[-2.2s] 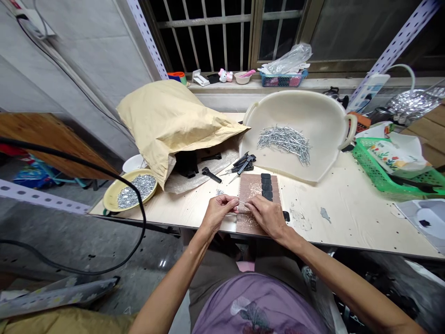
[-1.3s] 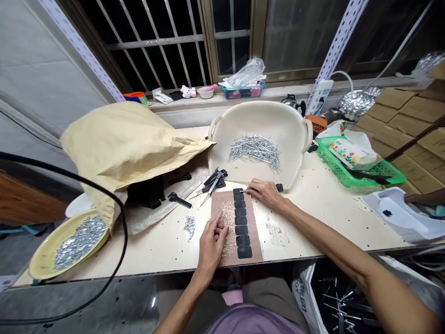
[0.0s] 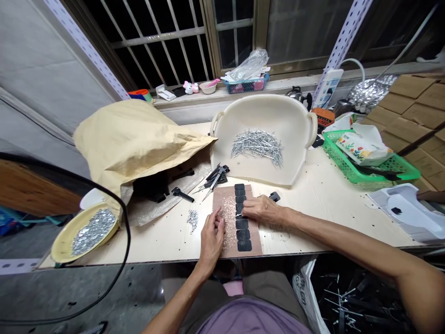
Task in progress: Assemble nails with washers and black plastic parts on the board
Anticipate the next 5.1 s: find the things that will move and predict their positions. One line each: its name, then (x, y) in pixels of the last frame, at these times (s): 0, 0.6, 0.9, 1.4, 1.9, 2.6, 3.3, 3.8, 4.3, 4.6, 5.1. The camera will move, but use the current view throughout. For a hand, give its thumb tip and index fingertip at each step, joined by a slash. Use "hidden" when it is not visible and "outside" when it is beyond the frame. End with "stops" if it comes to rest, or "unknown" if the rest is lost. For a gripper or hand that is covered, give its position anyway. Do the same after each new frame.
black plastic part with metal nail: hidden (212, 181) (205, 187) (243, 240) (241, 239) (249, 228) (256, 227) (258, 231) (263, 229) (272, 225) (280, 201)
left hand: (223, 221)/(221, 208) (206, 199)/(206, 196) (196, 195)/(198, 196) (204, 260)/(208, 263) (185, 229)/(190, 227) (196, 226)/(200, 223) (202, 222)/(207, 220) (206, 222)/(210, 221) (211, 222)/(215, 221) (220, 219)/(222, 213) (226, 220)/(224, 206)
right hand: (245, 206)/(247, 210) (336, 254)/(328, 249) (277, 228)/(264, 221) (215, 265)/(205, 259) (224, 247)/(218, 244) (211, 229)/(210, 225) (217, 225)/(218, 223) (219, 225)/(221, 224) (224, 224)/(223, 223) (235, 215)/(234, 214) (249, 209)/(249, 212)

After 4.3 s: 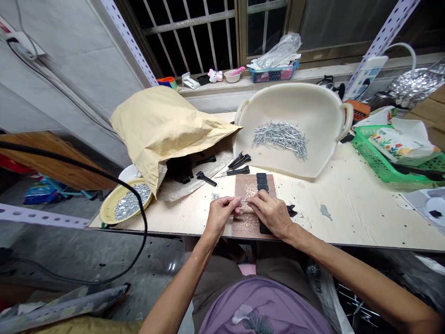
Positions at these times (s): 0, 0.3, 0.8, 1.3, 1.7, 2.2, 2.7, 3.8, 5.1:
black plastic part with metal nail: (291, 211) (299, 209) (306, 188) (305, 198) (306, 181) (305, 184) hidden hidden hidden
black plastic part with metal nail: (237, 172) (237, 172) (237, 172) (237, 172) (237, 172) (237, 172) (237, 172) (241, 167) (267, 188)
left hand: (240, 200)/(241, 200) (247, 198)/(247, 194) (250, 201)/(249, 189) (248, 199)/(246, 188) (247, 199)/(246, 188) (246, 199)/(247, 188) (242, 199)/(245, 195) (209, 197)/(213, 199) (217, 188)/(219, 189)
right hand: (251, 203)/(249, 203) (261, 197)/(259, 196) (273, 194)/(272, 197) (272, 201)/(270, 205) (272, 185)/(271, 187) (272, 190)/(270, 194) (287, 206)/(287, 210) (224, 170)/(225, 172) (228, 189)/(229, 190)

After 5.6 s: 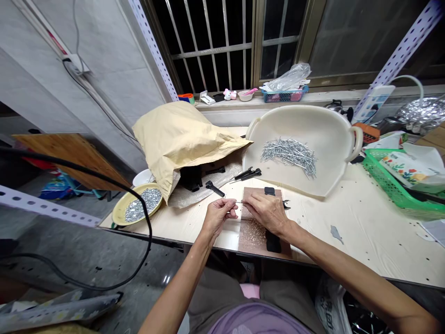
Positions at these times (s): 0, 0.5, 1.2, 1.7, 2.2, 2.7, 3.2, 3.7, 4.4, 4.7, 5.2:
black plastic part with metal nail: (285, 204) (288, 206) (304, 213) (314, 192) (313, 206) (312, 198) (311, 205) (313, 204) hidden hidden hidden
left hand: (235, 201)/(236, 203) (239, 202)/(240, 205) (253, 204)/(253, 202) (260, 205)/(257, 197) (256, 204)/(257, 198) (256, 204)/(257, 199) (256, 205)/(258, 199) (255, 205)/(258, 199) (255, 207)/(257, 200) (236, 202)/(238, 197) (217, 212)/(221, 210)
right hand: (246, 204)/(247, 203) (248, 205)/(252, 205) (266, 202)/(266, 202) (281, 196)/(280, 198) (282, 206)/(282, 212) (280, 205)/(282, 209) (280, 205)/(280, 210) (279, 206)/(282, 209) (348, 256)/(353, 253) (253, 187)/(255, 191) (240, 181)/(242, 183)

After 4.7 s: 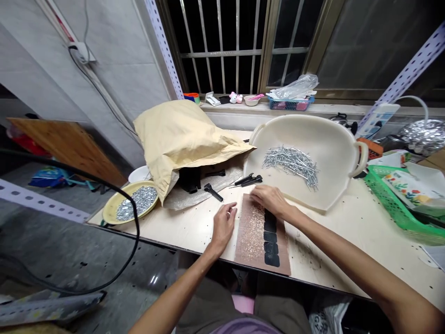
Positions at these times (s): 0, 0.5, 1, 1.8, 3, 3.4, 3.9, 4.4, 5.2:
black plastic part with metal nail: (243, 179) (247, 181) (245, 184) (244, 217) (283, 229) (287, 229) (293, 227) (296, 230) (298, 230)
left hand: (235, 209)/(238, 204) (215, 218)/(218, 215) (215, 215)/(217, 216) (222, 211)/(223, 214) (238, 213)/(237, 212) (242, 210)/(241, 209) (248, 210)/(246, 211) (251, 210)/(249, 212) (252, 209)/(247, 217)
right hand: (254, 195)/(255, 198) (241, 186)/(242, 188) (252, 190)/(245, 185) (234, 219)/(227, 213) (245, 219)/(247, 219) (250, 216)/(251, 219) (256, 214)/(256, 216) (257, 214)/(260, 218) (258, 215)/(261, 218)

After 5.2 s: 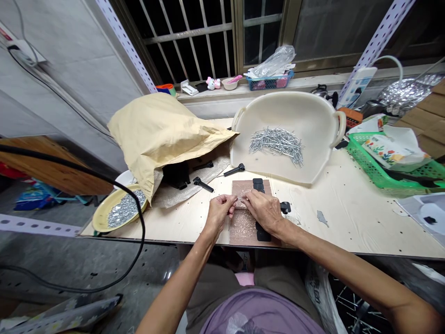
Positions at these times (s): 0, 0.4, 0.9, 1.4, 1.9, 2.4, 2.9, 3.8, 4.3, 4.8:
left hand: (238, 195)/(235, 203) (237, 196)/(235, 203) (239, 196)/(236, 206) (238, 197)/(236, 206) (239, 197)/(237, 207) (239, 198)/(236, 208) (239, 198)/(239, 207) (243, 198)/(241, 208) stops

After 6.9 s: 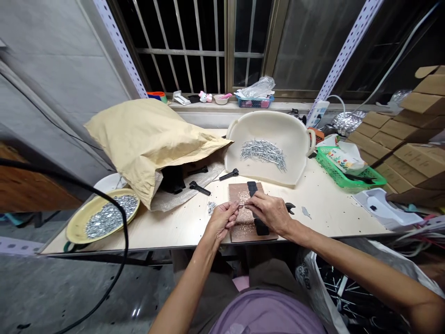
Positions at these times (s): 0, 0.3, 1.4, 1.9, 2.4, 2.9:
black plastic part with metal nail: (289, 207) (301, 207) (301, 201) (298, 204) (299, 205) (300, 208)
left hand: (241, 203)/(240, 209) (253, 203)/(249, 210) (257, 196)/(252, 202) (258, 196)/(255, 201) (259, 197)/(256, 202) (260, 199)/(257, 203)
right hand: (248, 206)/(249, 206) (259, 206)/(260, 207) (266, 200)/(266, 202) (262, 200)/(257, 199) (263, 201)/(259, 200) (263, 202)/(261, 202)

